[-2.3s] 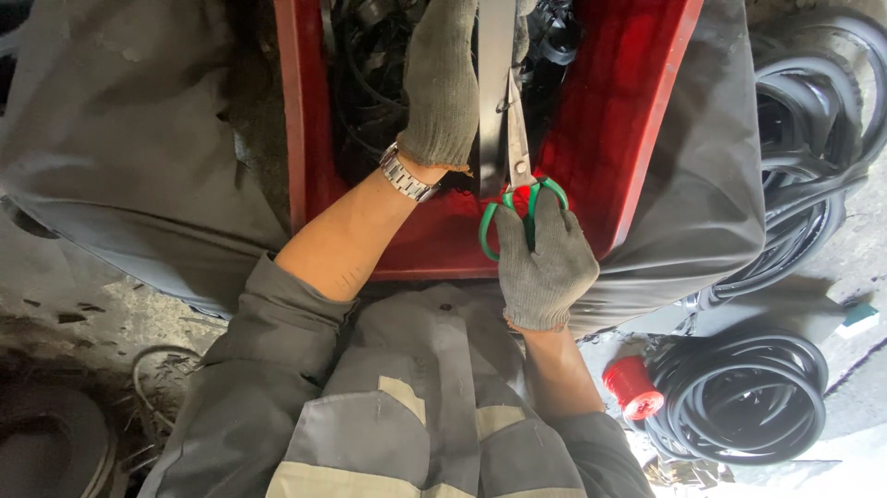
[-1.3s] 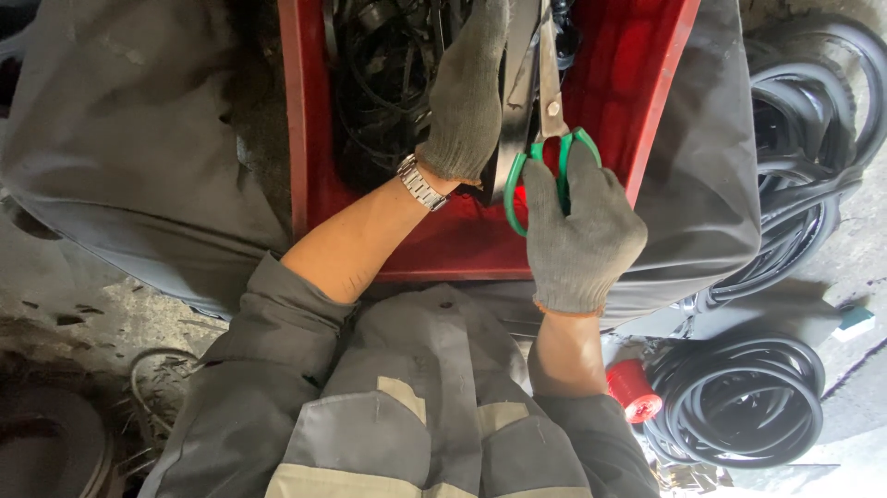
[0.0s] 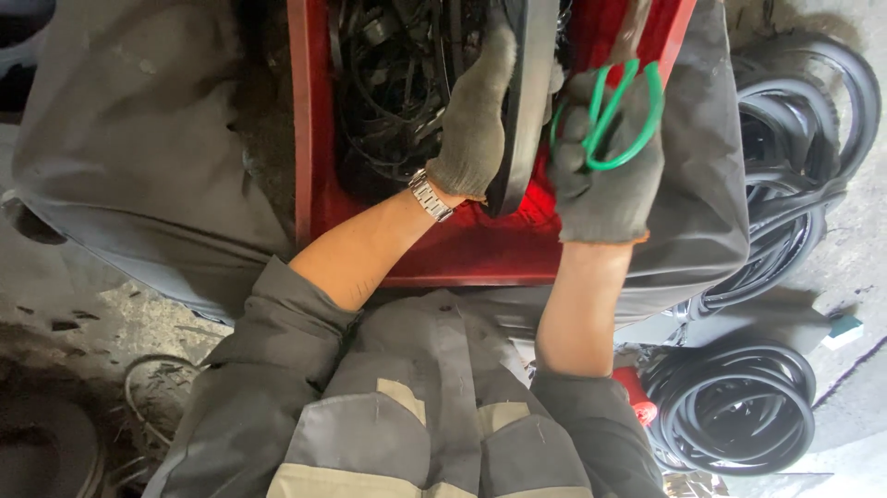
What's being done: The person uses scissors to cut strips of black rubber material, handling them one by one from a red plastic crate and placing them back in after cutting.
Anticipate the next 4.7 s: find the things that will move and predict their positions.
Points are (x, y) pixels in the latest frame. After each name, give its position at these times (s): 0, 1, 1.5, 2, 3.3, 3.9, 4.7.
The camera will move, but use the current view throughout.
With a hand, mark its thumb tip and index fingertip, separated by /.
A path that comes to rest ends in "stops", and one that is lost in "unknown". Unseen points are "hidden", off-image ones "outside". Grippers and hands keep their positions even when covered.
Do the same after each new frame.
green-handled scissors: (624, 58) (542, 208) (516, 201) (509, 199) (505, 180) (510, 157) (528, 129)
black rubber ring: (532, 83) (522, 101) (470, 89) (474, 91) (477, 86) (486, 82) (503, 81)
left hand: (500, 48)/(540, 64) (459, 30)/(535, 59) (439, 23)/(473, 20) (451, 36)/(447, 14) (471, 46)/(451, 10) (468, 43)/(458, 10) (481, 51)/(485, 17)
right hand: (647, 82)/(594, 83) (547, 209)/(521, 199) (516, 235)/(528, 210) (506, 232)/(524, 210) (496, 212)/(518, 198) (498, 195)/(520, 179) (513, 170)/(534, 152)

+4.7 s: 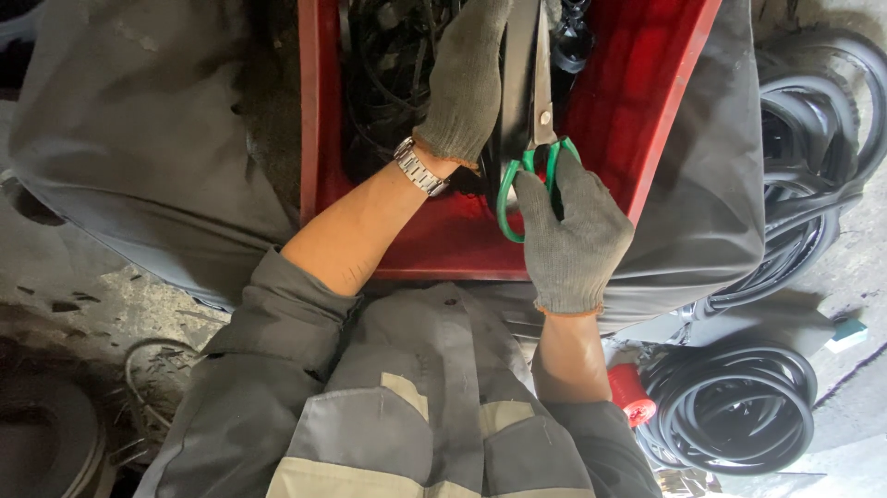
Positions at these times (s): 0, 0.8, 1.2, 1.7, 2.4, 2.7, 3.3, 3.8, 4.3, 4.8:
green-handled scissors: (543, 129) (588, 75) (560, 123) (560, 218) (518, 193) (516, 185) (556, 151) (526, 186) (526, 167) (532, 155)
black rubber ring: (516, 76) (544, 93) (532, 98) (547, 96) (487, 73) (488, 74) (522, 74) (499, 73) (502, 74) (507, 73)
left hand: (494, 44)/(499, 8) (529, 64)/(542, 18) (501, 54)/(514, 10) (487, 1)/(561, 47) (459, 21)/outside (476, 28)/outside (500, 34)/(521, 10) (475, 27)/outside (486, 30)/outside (490, 36)/outside
right hand: (526, 170)/(549, 153) (583, 129)/(597, 103) (562, 164)/(573, 141) (560, 243)/(553, 215) (509, 227)/(535, 206) (504, 214)/(529, 200) (543, 191)/(569, 164) (520, 219)/(544, 197) (511, 199)/(540, 180) (515, 191)/(547, 171)

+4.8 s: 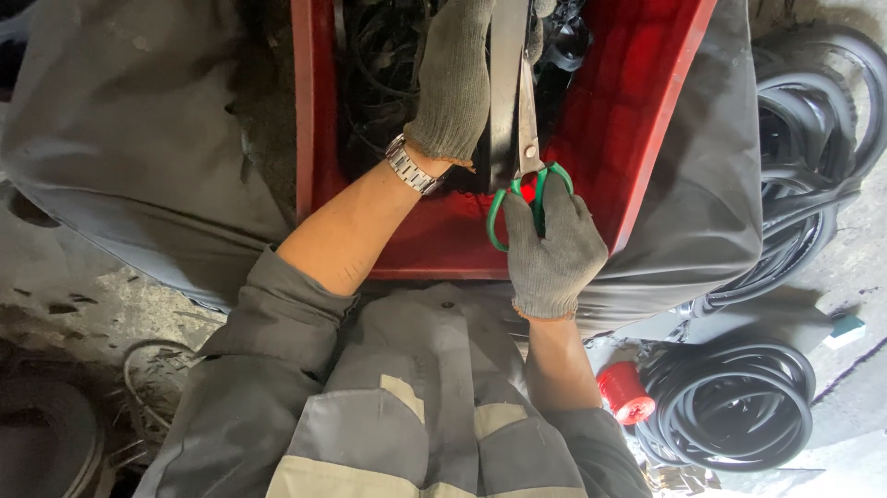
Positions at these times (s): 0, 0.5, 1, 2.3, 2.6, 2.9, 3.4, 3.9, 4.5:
green-handled scissors: (531, 158) (539, 143) (556, 124) (527, 184) (526, 176) (534, 163) (565, 142) (533, 183) (824, 221)
black rubber ring: (506, 76) (514, 76) (530, 78) (496, 84) (500, 84) (509, 81) (533, 92) (508, 91) (709, 272)
left hand: (489, 40)/(483, 1) (489, 47)/(505, 27) (503, 50)/(521, 35) (478, 31)/outside (488, 35)/outside (487, 34)/(484, 3) (498, 53)/(506, 3) (519, 27)/(512, 1) outside
right hand: (513, 193)/(546, 173) (522, 181)/(552, 160) (536, 165)/(567, 150) (518, 214)/(547, 191) (515, 210)/(541, 194) (516, 196)/(547, 180) (555, 181)/(566, 160) (509, 221)/(543, 189) (696, 213)/(706, 199)

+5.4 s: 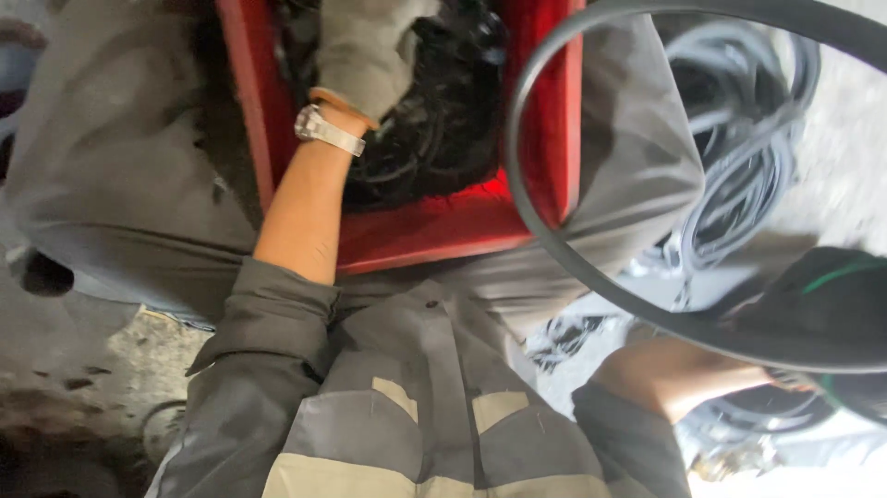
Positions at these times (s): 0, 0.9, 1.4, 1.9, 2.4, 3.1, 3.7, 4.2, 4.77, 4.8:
green-handled scissors: (852, 318) (765, 269) (728, 249) (718, 157) (788, 200) outside (623, 125) (597, 78) (793, 81) (796, 83)
black rubber ring: (721, 180) outside outside outside hidden hidden hidden hidden hidden hidden
black rubber ring with ragged flash: hidden hidden (752, 215) (716, 173) outside (760, 71) (498, 70) (505, 43) (600, 36) (600, 31)
left hand: (422, 28)/(425, 18) (381, 45)/(384, 30) (470, 115)/(473, 94) (452, 115)/(452, 99) (449, 111)/(447, 95) (746, 74)/(779, 6) outside/(501, 24) (511, 107)/(510, 98) (283, 41)/(303, 26) (266, 14)/outside
right hand: (817, 250)/(821, 242) (710, 382)/(720, 389) (707, 241)/(718, 256) (715, 180)/(732, 181) outside outside (572, 129)/(603, 91) (548, 96)/(571, 104) (739, 89)/(760, 50) (740, 88)/(761, 56)

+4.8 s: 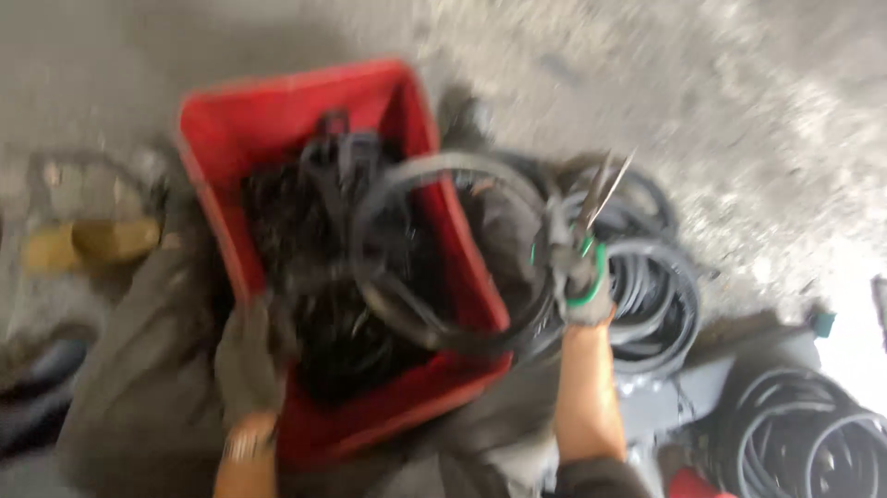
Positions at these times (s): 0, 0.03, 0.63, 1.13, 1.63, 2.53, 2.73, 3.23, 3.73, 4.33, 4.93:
green-handled scissors: (582, 232) (585, 232) (483, 249) (502, 209) (467, 214) (460, 350) (500, 364) (501, 297) (439, 347) (459, 313) (436, 304)
black rubber ring with ragged flash: (455, 252) (451, 250) (423, 267) (441, 285) (426, 296) (399, 316) (421, 341) (443, 311) (391, 335) (387, 327) (348, 292)
left hand: (266, 321)/(281, 308) (253, 312)/(275, 289) (456, 356)/(464, 337) (446, 363)/(444, 365) (447, 354)/(435, 369) (286, 247)/(307, 268) (138, 197)/(183, 222) (335, 264)/(317, 249) (337, 308)/(345, 285) (294, 270)/(292, 265) (339, 283)/(347, 281)
right hand: (555, 247)/(554, 224) (556, 246)/(558, 227) (458, 287)/(453, 267) (484, 221)/(475, 232) (462, 226)/(456, 226) (440, 376)/(450, 396) (487, 382)/(494, 399) (482, 320)/(468, 336) (430, 390)/(422, 362) (455, 352)/(449, 347) (412, 339)/(414, 321)

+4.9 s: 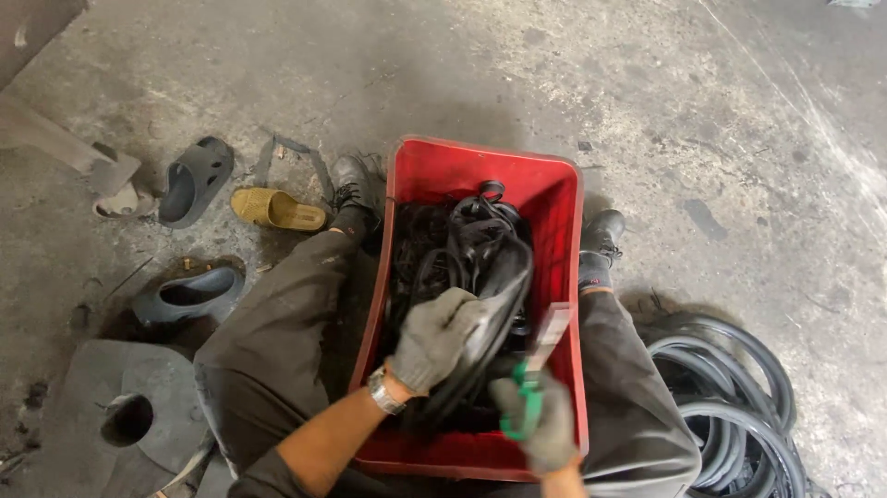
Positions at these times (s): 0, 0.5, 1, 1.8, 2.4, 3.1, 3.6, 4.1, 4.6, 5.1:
green-handled scissors: (534, 367) (545, 364) (590, 331) (529, 349) (514, 383) (565, 436) outside outside outside outside
black rubber ring with ragged flash: (478, 318) (500, 320) (507, 336) (524, 301) (504, 317) (504, 353) (546, 438) (578, 405) (530, 411) (512, 395)
left hand: (479, 306)/(481, 308) (468, 387)/(460, 346) (442, 409)/(431, 367) (473, 329)/(472, 318) (448, 311)/(452, 314) (395, 288)/(407, 304) (380, 222)/(395, 228) (469, 292)/(445, 258) (468, 251)/(463, 268) (496, 305)/(468, 308)
right hand: (500, 388)/(506, 373) (506, 375)/(507, 366) (556, 330)/(553, 306) (499, 353)/(498, 342) (493, 385)/(489, 392) (513, 443)/(516, 417) outside/(589, 489) (591, 469)/(606, 450) (597, 455)/(614, 438) outside/(541, 491)

